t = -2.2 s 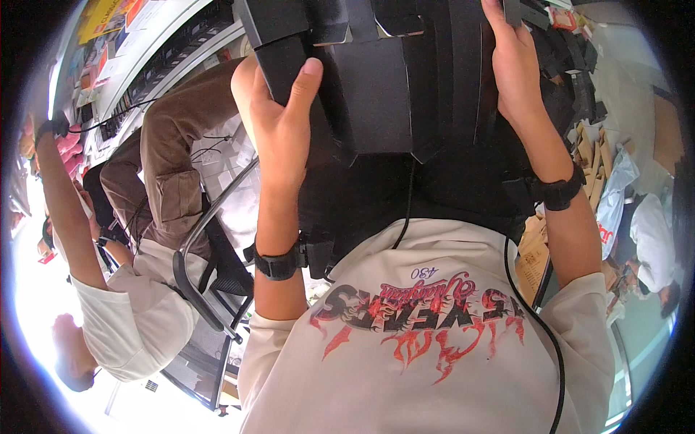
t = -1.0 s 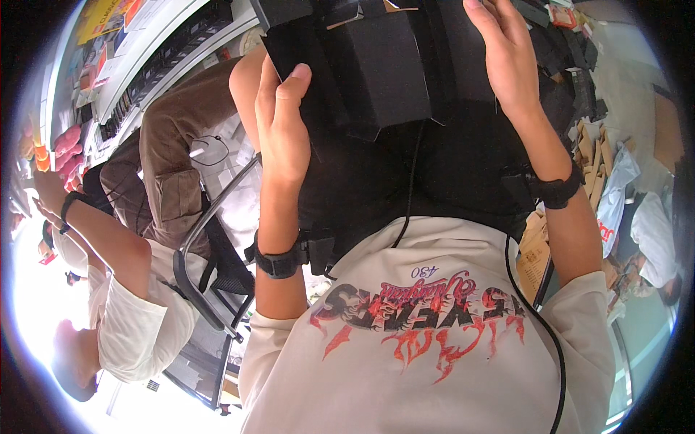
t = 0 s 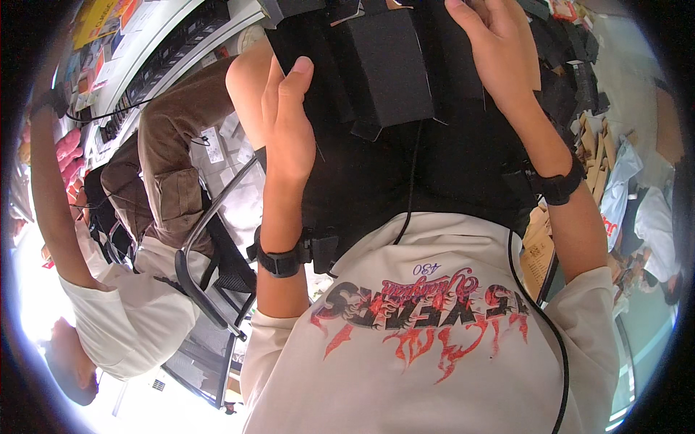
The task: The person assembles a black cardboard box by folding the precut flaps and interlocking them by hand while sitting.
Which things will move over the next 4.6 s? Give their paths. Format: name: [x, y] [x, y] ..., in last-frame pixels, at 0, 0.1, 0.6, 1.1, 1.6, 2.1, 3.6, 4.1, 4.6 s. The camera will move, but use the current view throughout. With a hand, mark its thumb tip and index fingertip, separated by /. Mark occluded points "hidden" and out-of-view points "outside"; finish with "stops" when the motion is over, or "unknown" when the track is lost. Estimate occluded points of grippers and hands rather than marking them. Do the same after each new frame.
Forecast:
left hand: [299, 61]/[304, 44] [298, 62]/[301, 46] [325, 65]/[303, 22] [322, 72]/[307, 41] [318, 63]/[285, 38] [319, 66]/[290, 32] [330, 60]/[293, 34] [331, 65]/[285, 32] [310, 62]/[297, 38]

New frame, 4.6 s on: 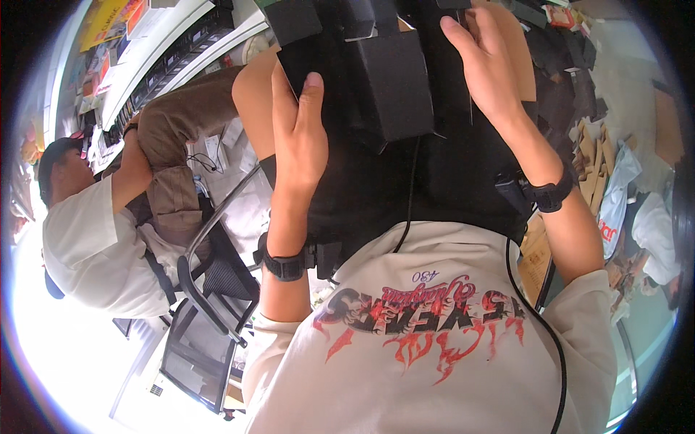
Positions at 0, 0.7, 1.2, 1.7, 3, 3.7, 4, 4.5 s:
black precut cardboard box: [386, 59] [363, 65] [370, 68] [365, 76] [375, 86] [367, 83] [371, 73] [370, 66]
left hand: [311, 77]/[299, 54] [257, 81]/[267, 59] [275, 71]/[285, 61] [344, 78]/[290, 67] [386, 107]/[339, 55] [331, 96]/[330, 64] [328, 91]/[328, 67] [279, 75]/[276, 60]
right hand: [446, 19]/[447, 6] [464, 10]/[450, 4] [478, 27]/[461, 9] [393, 74]/[387, 41] [398, 75]/[392, 39] [416, 43]/[412, 39] [422, 37]/[421, 18] [465, 20]/[435, 12]

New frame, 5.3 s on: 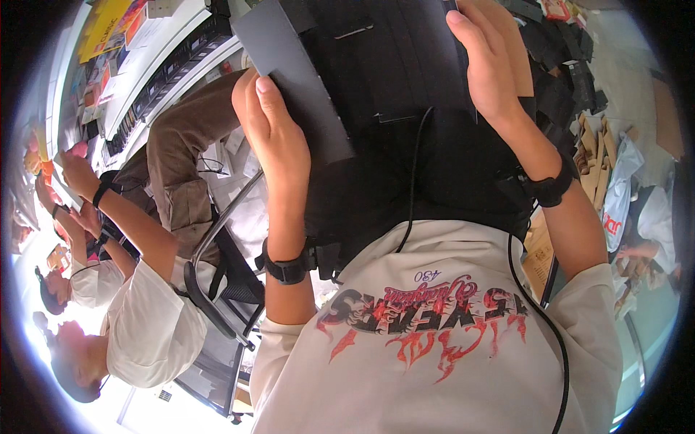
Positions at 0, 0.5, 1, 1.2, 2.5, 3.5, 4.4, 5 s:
left hand: [260, 83]/[270, 73] [282, 77]/[273, 68] [291, 77]/[284, 71] [294, 74]/[284, 63] [308, 76]/[292, 66] [325, 76]/[303, 71] [329, 78]/[298, 67] [332, 78]/[303, 70]
right hand: [453, 14]/[433, 5] [455, 13]/[439, 0] [447, 11]/outside [444, 12]/[431, 2] [438, 15]/[423, 2] [431, 21]/[424, 8] [421, 21]/[416, 8] [413, 27]/[408, 15]

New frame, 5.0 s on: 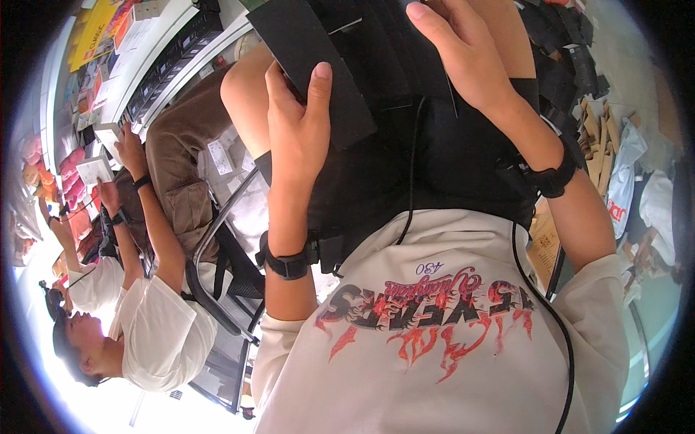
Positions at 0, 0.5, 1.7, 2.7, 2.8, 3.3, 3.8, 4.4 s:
left hand: [325, 65]/[296, 58] [333, 69]/[302, 60] [334, 64]/[303, 56] [341, 67]/[307, 54] stops

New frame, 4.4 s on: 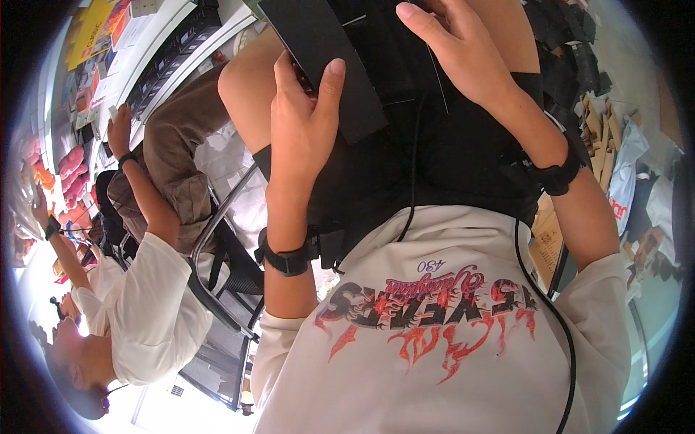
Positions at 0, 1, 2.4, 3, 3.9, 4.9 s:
black precut cardboard box: [361, 47] [363, 46] [375, 41] [362, 49] stops
left hand: [341, 62]/[302, 48] [341, 65]/[301, 49] [338, 67]/[299, 32] [376, 76]/[310, 47] [364, 90]/[310, 35] [365, 89]/[310, 34]
right hand: [400, 8]/outside [402, 10]/outside [397, 20]/outside [395, 39]/outside [373, 58]/outside [378, 47]/outside

